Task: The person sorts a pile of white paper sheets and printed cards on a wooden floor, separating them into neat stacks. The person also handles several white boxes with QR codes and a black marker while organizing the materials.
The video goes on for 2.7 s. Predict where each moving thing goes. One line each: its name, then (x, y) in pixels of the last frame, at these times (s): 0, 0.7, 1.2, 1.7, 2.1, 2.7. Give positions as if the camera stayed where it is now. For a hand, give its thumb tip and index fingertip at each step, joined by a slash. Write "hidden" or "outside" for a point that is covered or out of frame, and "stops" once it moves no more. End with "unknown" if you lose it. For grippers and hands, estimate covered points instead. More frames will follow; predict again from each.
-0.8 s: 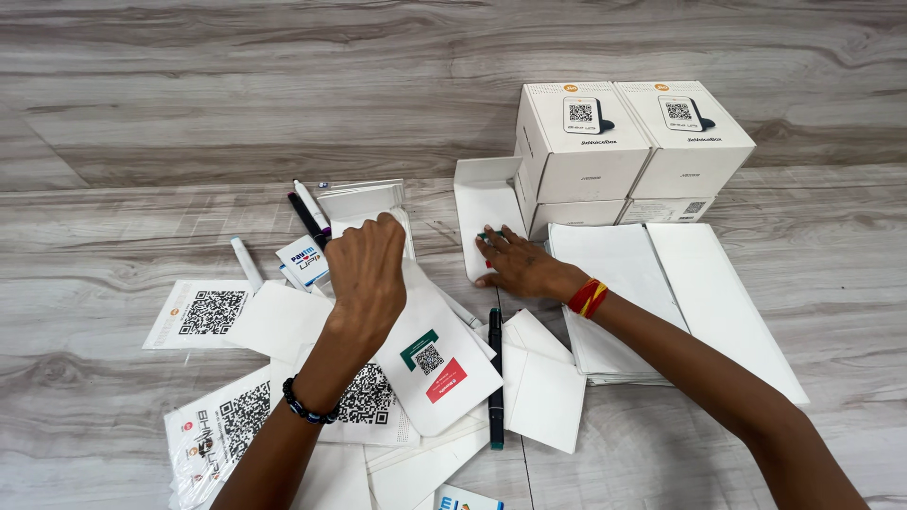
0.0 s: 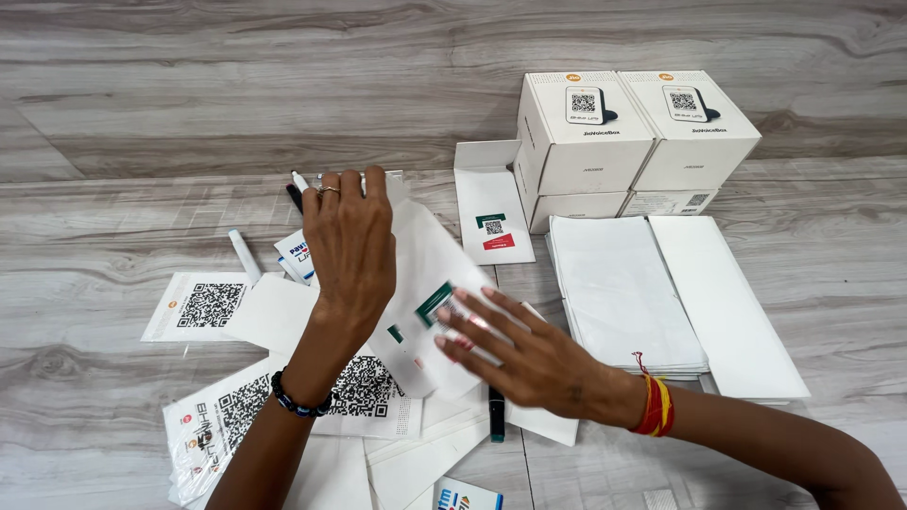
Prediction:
white QR card stand with green and red label: (437, 290) (496, 242) (487, 210) stops
white QR card stand with green and red label: (397, 347) (405, 317) (405, 314) (406, 316) (405, 284) (426, 262)
left hand: (364, 226)/(371, 188) (353, 232)/(360, 224) (348, 249)/(352, 245) (350, 235)/(355, 227) (315, 221)/(324, 223) (331, 205)/(340, 178)
right hand: (478, 353)/(437, 335) (522, 295)/(499, 270) (503, 266)/(477, 246) (506, 252)/(472, 236) (496, 313)/(450, 269) (491, 315)/(518, 299)

